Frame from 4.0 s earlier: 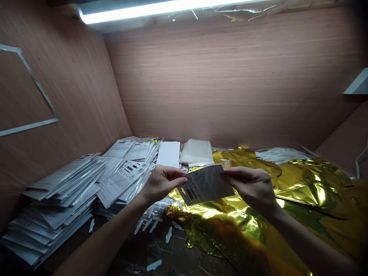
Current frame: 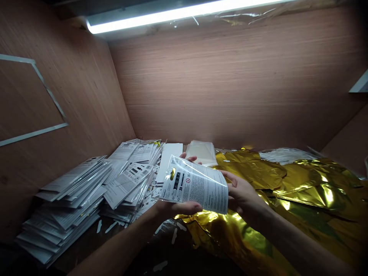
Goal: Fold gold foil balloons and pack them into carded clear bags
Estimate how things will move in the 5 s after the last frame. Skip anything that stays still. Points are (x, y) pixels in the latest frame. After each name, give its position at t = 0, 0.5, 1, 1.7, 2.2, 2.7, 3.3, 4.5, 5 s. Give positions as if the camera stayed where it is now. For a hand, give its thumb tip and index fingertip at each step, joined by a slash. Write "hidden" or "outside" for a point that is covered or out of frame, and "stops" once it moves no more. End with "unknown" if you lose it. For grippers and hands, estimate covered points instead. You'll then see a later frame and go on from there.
clear bag with printed card: (195, 186) (194, 186) (191, 182) (198, 181) (201, 188) (196, 183) (188, 177) stops
thin white straw: hidden hidden hidden hidden hidden hidden (242, 136) (224, 171) (230, 161)
left hand: (177, 181)/(174, 167) (204, 203)/(191, 160) (187, 194)/(179, 168) (200, 185)/(198, 175) (207, 191)/(200, 178) (199, 183)/(196, 177) (186, 172)/(189, 170) (185, 173)/(188, 169) (185, 175)/(186, 168)
right hand: (212, 188)/(211, 173) (213, 188)/(213, 173) (225, 174)/(224, 172) (258, 149)/(259, 148) (260, 159)/(260, 155) (260, 155)/(262, 151) (243, 137)/(244, 136) (236, 170)/(236, 170) (242, 163)/(242, 162)

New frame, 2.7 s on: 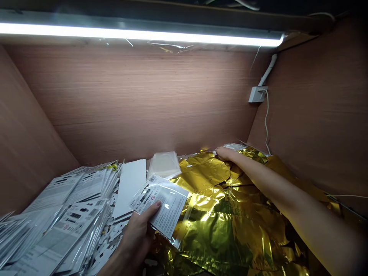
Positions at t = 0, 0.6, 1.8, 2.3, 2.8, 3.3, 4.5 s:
clear bag with printed card: (160, 205) (152, 200) (150, 200) (149, 200) (152, 200) (153, 201) (166, 190)
thin white straw: hidden (191, 147) (180, 186) (183, 175) (174, 174) (180, 181) hidden
left hand: (163, 203)/(161, 197) (148, 197)/(152, 191) (147, 198)/(151, 191) (147, 200)/(148, 191) (156, 204)/(156, 197) (156, 203)/(153, 193) (171, 206)/(170, 216)
right hand: (214, 155)/(215, 151) (191, 148)/(193, 146) (189, 182)/(189, 182) (193, 174)/(192, 174) (187, 179)/(184, 178) (193, 183)/(183, 177) (173, 219)/(172, 225)

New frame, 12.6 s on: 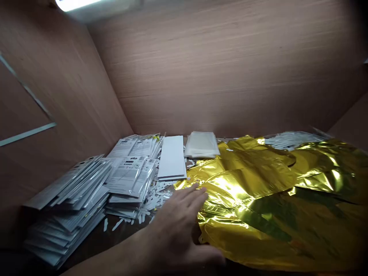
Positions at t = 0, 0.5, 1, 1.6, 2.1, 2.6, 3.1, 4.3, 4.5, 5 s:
gold foil balloon: (253, 222) (255, 202) (241, 203) (237, 202) (238, 202) (233, 203) (228, 205) (239, 219) (235, 219) (234, 212)
left hand: (221, 257)/(209, 198) (219, 209)/(212, 190) (218, 207)/(205, 181) (198, 207)/(200, 195) (212, 216)/(222, 193) (215, 256)/(221, 214) (182, 231)/(193, 219) (216, 242)/(220, 245) (211, 245)/(218, 252) (213, 253)/(222, 247)

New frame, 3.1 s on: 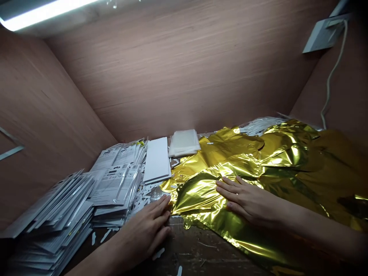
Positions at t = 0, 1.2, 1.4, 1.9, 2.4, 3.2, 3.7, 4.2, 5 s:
gold foil balloon: (210, 195) (212, 206) (214, 206) (212, 200) (206, 201) (214, 199) (221, 198) (221, 198) (209, 194)
left hand: (168, 228)/(177, 215) (191, 230)/(197, 232) (188, 234)/(197, 238) (190, 241)/(201, 234) (184, 237)/(197, 230) (202, 201)/(202, 189) (225, 215)/(223, 183) (215, 204)/(226, 189) (208, 211)/(208, 213)
right hand: (227, 205)/(214, 190) (223, 193)/(222, 195) (240, 174)/(250, 171) (238, 171)/(242, 171) (221, 201)/(209, 194) (219, 197)/(212, 197) (220, 196)/(217, 190) (223, 190)/(219, 172) (205, 190)/(207, 194)

